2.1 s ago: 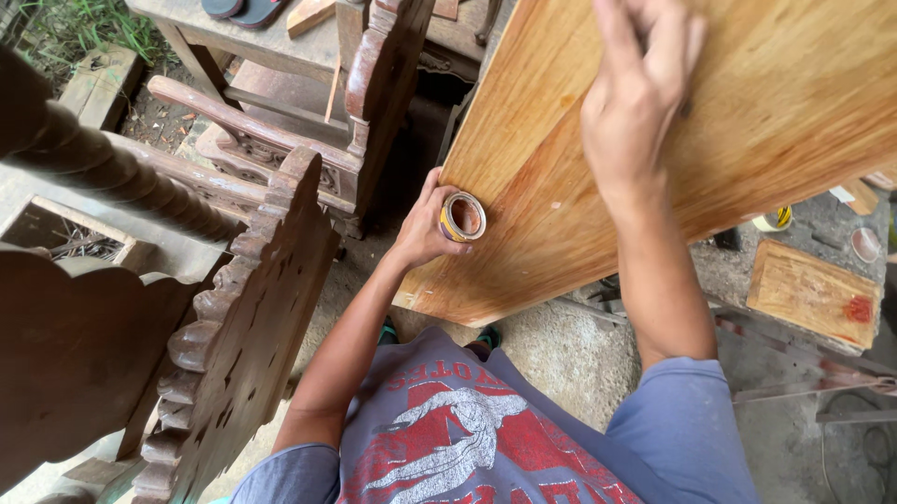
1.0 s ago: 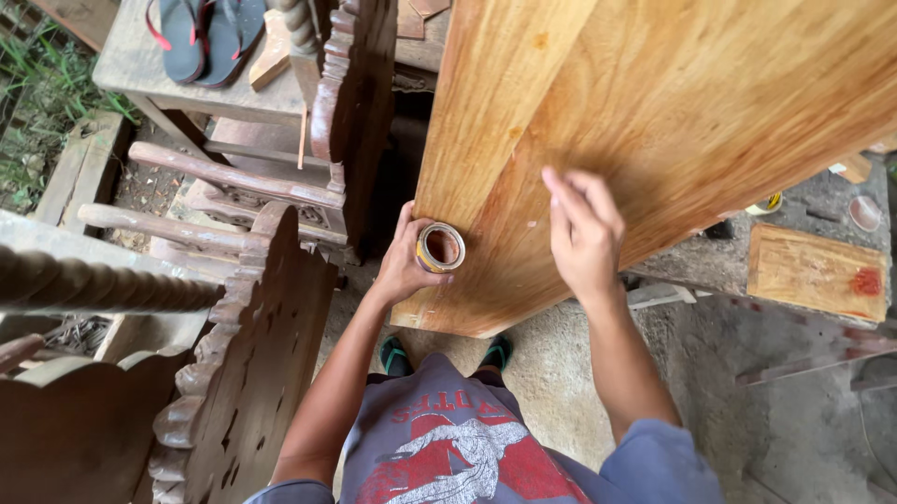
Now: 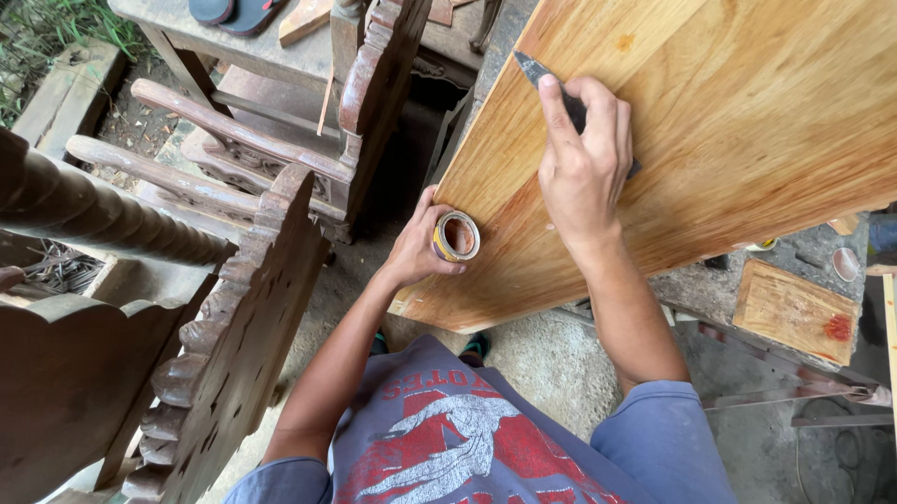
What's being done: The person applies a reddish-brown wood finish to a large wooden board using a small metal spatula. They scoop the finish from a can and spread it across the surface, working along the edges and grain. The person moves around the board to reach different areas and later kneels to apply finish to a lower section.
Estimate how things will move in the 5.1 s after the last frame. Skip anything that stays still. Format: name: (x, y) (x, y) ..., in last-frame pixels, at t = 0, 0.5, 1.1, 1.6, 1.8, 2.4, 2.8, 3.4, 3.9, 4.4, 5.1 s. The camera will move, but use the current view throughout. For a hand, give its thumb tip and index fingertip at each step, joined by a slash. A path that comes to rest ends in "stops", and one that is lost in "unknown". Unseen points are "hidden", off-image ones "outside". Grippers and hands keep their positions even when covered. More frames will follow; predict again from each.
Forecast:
small open can of wood finish: (455, 237) (455, 234) (440, 246) (536, 300) (591, 309) (604, 293) (598, 289) (604, 290) (593, 288) (594, 291) (599, 293)
small metal spatula with black handle: (561, 95) (584, 84) (623, 330) (697, 307) (692, 305) (821, 205) outside outside outside outside outside
left hand: (461, 273)/(451, 212) (460, 269)/(450, 207) (457, 278)/(435, 219) (552, 332)/(529, 274) (615, 343)/(579, 280) (629, 328)/(589, 261) (624, 324)/(587, 257) (625, 327)/(590, 258) (614, 323)/(583, 257) (618, 326)/(580, 260) (620, 330)/(588, 261)
right hand: (557, 111)/(542, 75) (573, 90)/(562, 55) (625, 336)/(629, 322) (696, 319)/(698, 308) (696, 308)/(689, 297) outside outside (859, 156)/outside outside outside outside

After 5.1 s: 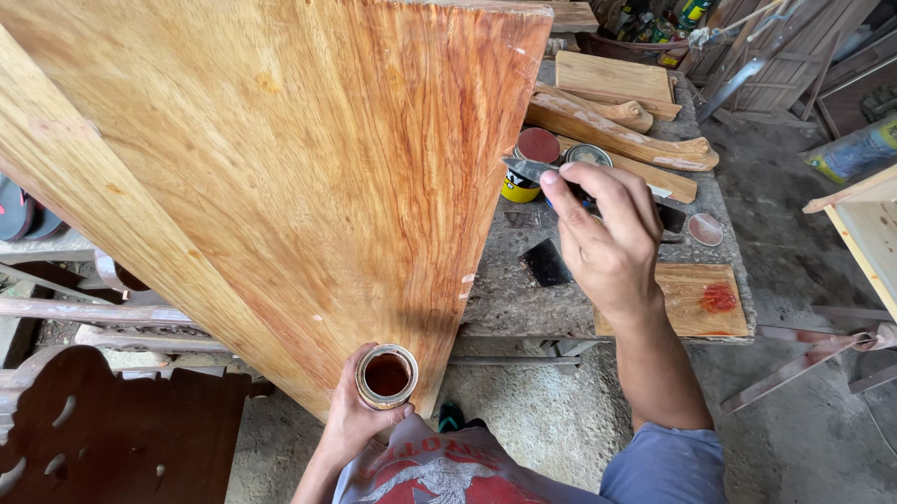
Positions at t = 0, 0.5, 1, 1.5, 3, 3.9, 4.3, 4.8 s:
small open can of wood finish: (385, 375) (383, 375) (384, 375) (384, 377) (394, 385) stops
small metal spatula with black handle: (554, 178) (567, 163) (592, 121) (573, 23) (623, 5) (579, 45) (562, 42) (586, 8)
left hand: (413, 411)/(372, 344) (410, 410)/(371, 344) (409, 409)/(371, 343) (408, 409)/(370, 347) (416, 419)/(382, 353) (415, 422)/(382, 355) stops
right hand: (562, 193)/(543, 169) (571, 189)/(548, 160) (607, 133)/(599, 108) (631, 64)/(597, 24) (624, 51)/(600, 3) (581, 92)/(556, 31) (567, 80)/(541, 38) (634, 38)/outside

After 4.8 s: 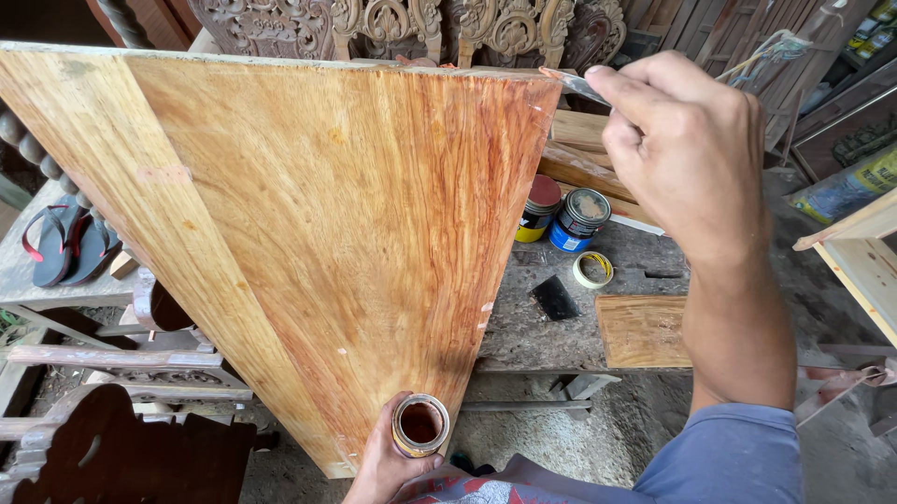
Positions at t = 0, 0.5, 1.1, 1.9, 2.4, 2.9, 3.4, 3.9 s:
small metal spatula with black handle: (584, 90) (539, 92) (561, 122) (557, 121) (560, 118) (541, 119) (559, 100) (591, 95)
right hand: (622, 109)/(592, 76) (589, 112)/(557, 87) (575, 136)/(548, 106) (565, 143)/(541, 111) (566, 143)/(546, 105) (552, 141)/(531, 108) (555, 124)/(539, 103) (613, 128)/(600, 98)

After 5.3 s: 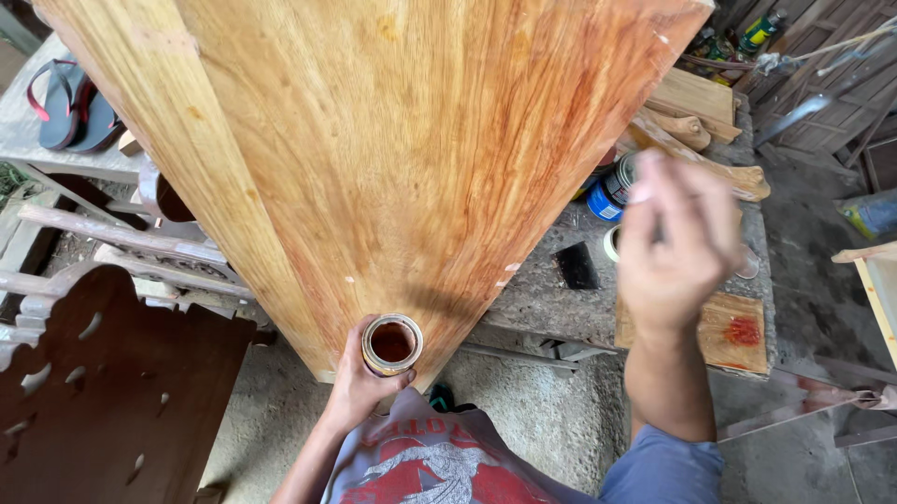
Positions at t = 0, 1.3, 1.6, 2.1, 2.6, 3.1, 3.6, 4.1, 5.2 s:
small open can of wood finish: (391, 344) (389, 337) (399, 343) (430, 365) (423, 355) (418, 358) (420, 363) (420, 371) (411, 366)
small metal spatula with black handle: hidden (470, 354) (472, 357) (472, 347) (457, 355) (467, 364) (458, 372) (473, 358) (496, 351)
left hand: (411, 375)/(378, 317) (410, 363)/(373, 312) (416, 368)/(383, 315) (429, 389)/(425, 330) (428, 383)/(405, 325) (427, 390)/(406, 328) (427, 394)/(408, 330) (430, 397)/(410, 336) (420, 395)/(394, 331)
right hand: (645, 174)/(646, 147) (486, 373)/(461, 353) (490, 371)/(465, 353) (490, 357)/(482, 343) (483, 369)/(455, 358) (503, 375)/(477, 364) (490, 376)/(468, 365) (495, 368)/(488, 351) (514, 355)/(511, 336)

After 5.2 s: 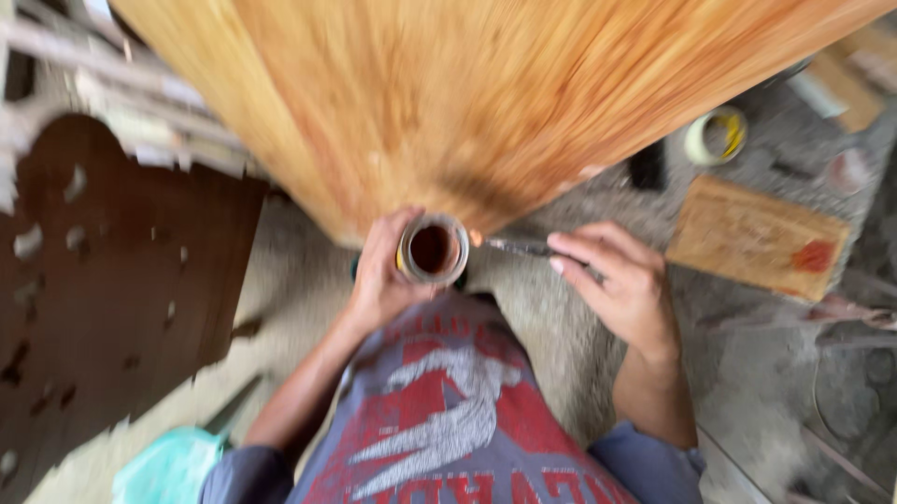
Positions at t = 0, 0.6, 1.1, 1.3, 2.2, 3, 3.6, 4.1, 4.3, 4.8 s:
small open can of wood finish: (432, 249) (437, 218) (433, 222) (438, 224) (438, 229) (442, 231) stops
small metal spatula with black handle: (540, 251) outside outside outside hidden outside hidden outside outside outside
left hand: (439, 280)/(415, 208) (451, 254)/(425, 173) (449, 255)/(422, 178) (450, 257)/(423, 181) (451, 264)/(428, 188) (453, 265)/(433, 188) stops
right hand: (560, 257)/(562, 236) outside outside unknown

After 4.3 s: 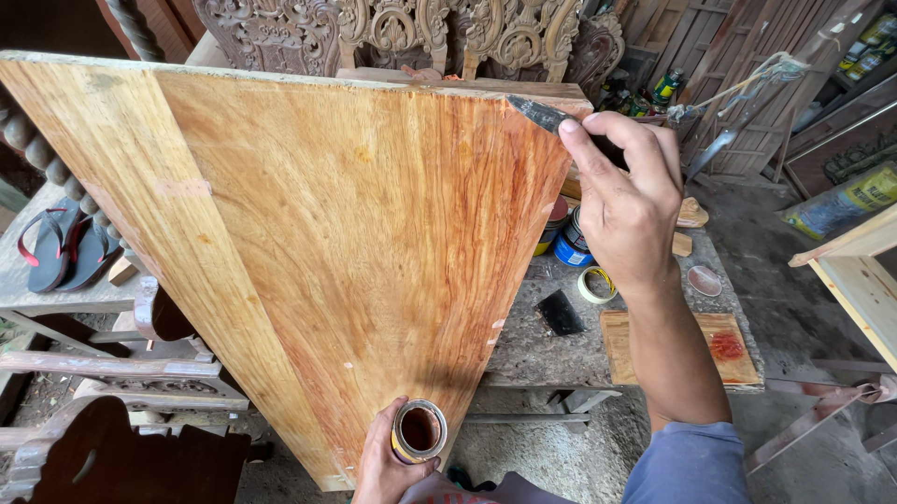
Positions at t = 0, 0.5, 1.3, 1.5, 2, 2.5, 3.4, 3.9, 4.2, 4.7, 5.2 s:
small open can of wood finish: (418, 431) (421, 432) (426, 434) (427, 435) (425, 435) (423, 438) (424, 437) (428, 438) (425, 440) (419, 437) (409, 447)
small metal spatula with black handle: (561, 123) (553, 159) (553, 101) (547, 109) (578, 92) (548, 137) (550, 131) (572, 79) (536, 115) (554, 112) (525, 154)
left hand: (434, 461)/(401, 397) (437, 462)/(405, 396) (440, 468)/(411, 396) (441, 467)/(412, 397) (441, 468)/(408, 402) (438, 468)/(406, 404) (438, 470)/(408, 404) (442, 471)/(411, 403) (440, 473)/(411, 404) (431, 470)/(404, 405) (423, 478)/(395, 410)
right hand: (579, 155)/(566, 122) (577, 172)/(555, 151) (613, 134)/(583, 113) (601, 136)/(567, 104) (586, 127)/(565, 104) (562, 168)/(540, 136) (560, 160)/(540, 144) (595, 116)/(586, 92) (586, 148)/(555, 118) (569, 148)/(561, 121) (530, 187)/(527, 152)

